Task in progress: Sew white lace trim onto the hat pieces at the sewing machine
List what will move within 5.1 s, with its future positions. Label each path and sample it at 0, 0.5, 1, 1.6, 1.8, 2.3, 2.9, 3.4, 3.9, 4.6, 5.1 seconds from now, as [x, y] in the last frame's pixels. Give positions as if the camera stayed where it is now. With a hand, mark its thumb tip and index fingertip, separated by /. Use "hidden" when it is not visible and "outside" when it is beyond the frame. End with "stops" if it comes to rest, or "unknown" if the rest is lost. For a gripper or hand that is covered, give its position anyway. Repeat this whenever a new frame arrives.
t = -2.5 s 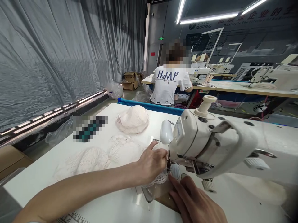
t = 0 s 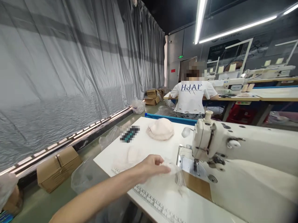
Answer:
white lace trim piece: [169, 175] outside outside outside outside outside outside outside outside outside outside
left hand: [173, 170]/[166, 169] outside outside outside outside outside outside outside outside outside outside

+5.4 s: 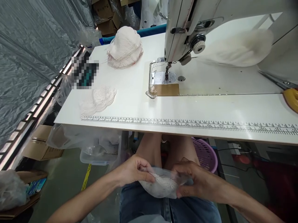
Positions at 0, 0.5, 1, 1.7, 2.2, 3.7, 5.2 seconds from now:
white lace and sheer mesh piece: [163, 185] [156, 182] [149, 175] [150, 184] [153, 182] [162, 180] [169, 182]
white lace trim piece: [164, 182] [158, 177] [150, 170] [151, 180] [153, 180] [161, 177] [169, 179]
left hand: [160, 182]/[155, 179] [151, 188]/[144, 179] [140, 175]/[134, 170] [145, 185]/[138, 179] [145, 184]/[137, 178] [159, 186]/[158, 176] [166, 183]/[164, 183]
right hand: [173, 194]/[174, 187] [182, 181]/[179, 168] [165, 175]/[172, 178] [164, 201]/[149, 167] [159, 192]/[163, 189] [160, 181]/[170, 184] [172, 185]/[177, 191]

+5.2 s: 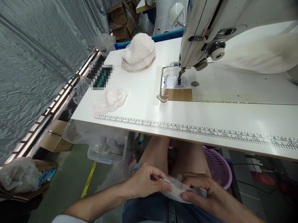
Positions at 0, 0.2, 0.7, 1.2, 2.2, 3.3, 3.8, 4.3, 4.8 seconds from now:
white lace and sheer mesh piece: [177, 190] [178, 190] [176, 187] [176, 189] [180, 178] [180, 179] [177, 179] [177, 180] [173, 180]
white lace trim piece: [176, 186] [177, 187] [174, 184] [175, 185] [178, 173] [180, 176] [177, 177] [177, 178] [173, 178]
left hand: [174, 189]/[171, 190] [175, 188]/[173, 190] [179, 196]/[178, 187] [176, 188]/[174, 191] [174, 166]/[175, 169] [172, 177]/[174, 179] [168, 184]/[171, 179] [166, 184]/[169, 179] [164, 190]/[168, 180]
right hand: [180, 193]/[185, 201] [182, 194]/[188, 202] [179, 188]/[182, 195] [178, 191]/[184, 197] [167, 178]/[170, 165] [182, 179]/[182, 179] [183, 172]/[186, 179] [187, 172]/[190, 178] [179, 174]/[185, 180]

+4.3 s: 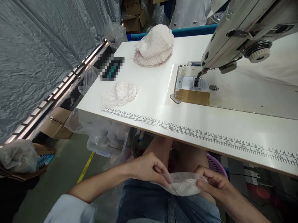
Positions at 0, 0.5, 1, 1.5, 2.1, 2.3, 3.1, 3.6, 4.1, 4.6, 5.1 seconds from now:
white lace and sheer mesh piece: [183, 185] [179, 184] [176, 186] [176, 186] [177, 189] [175, 188] [174, 186] [173, 185] [173, 185] [175, 186] [175, 187]
white lace trim piece: [183, 183] [179, 182] [175, 184] [175, 184] [176, 186] [175, 185] [174, 184] [172, 182] [173, 182] [176, 185] [175, 184]
left hand: [172, 188]/[173, 182] [170, 194]/[172, 183] [172, 190]/[172, 185] [173, 192]/[171, 186] [178, 192]/[172, 187] [174, 193]/[170, 187] [172, 190]/[168, 184] [171, 189]/[168, 185] [175, 192]/[170, 187] stops
right hand: [195, 179]/[196, 185] [187, 180]/[191, 187] [181, 183]/[185, 189] [180, 189]/[181, 191] [175, 188]/[179, 194] [176, 190]/[180, 194] [176, 188]/[183, 195] [173, 185]/[178, 193] [173, 186]/[178, 194] [174, 191]/[180, 197] [174, 187]/[176, 190]

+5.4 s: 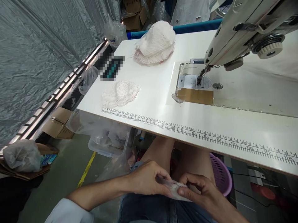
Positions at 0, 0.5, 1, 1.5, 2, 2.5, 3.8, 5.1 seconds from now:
white lace and sheer mesh piece: [176, 190] [175, 188] [173, 188] [174, 189] [172, 189] [176, 191] [171, 193] [184, 202]
white lace trim piece: [176, 186] [175, 187] [174, 187] [174, 188] [172, 187] [177, 189] [172, 190] [184, 194]
left hand: [175, 199]/[174, 188] [168, 200]/[166, 190] [168, 200]/[168, 188] [171, 196]/[171, 190] [171, 202]/[170, 191] [172, 197]/[169, 191] [177, 215]/[166, 198] [193, 210]/[181, 198]
right hand: [175, 189]/[182, 195] [183, 185]/[185, 191] [180, 192]/[180, 192] [179, 190]/[180, 193] [171, 190]/[174, 196] [174, 196]/[179, 193] [173, 194]/[178, 196] [188, 196]/[190, 203]

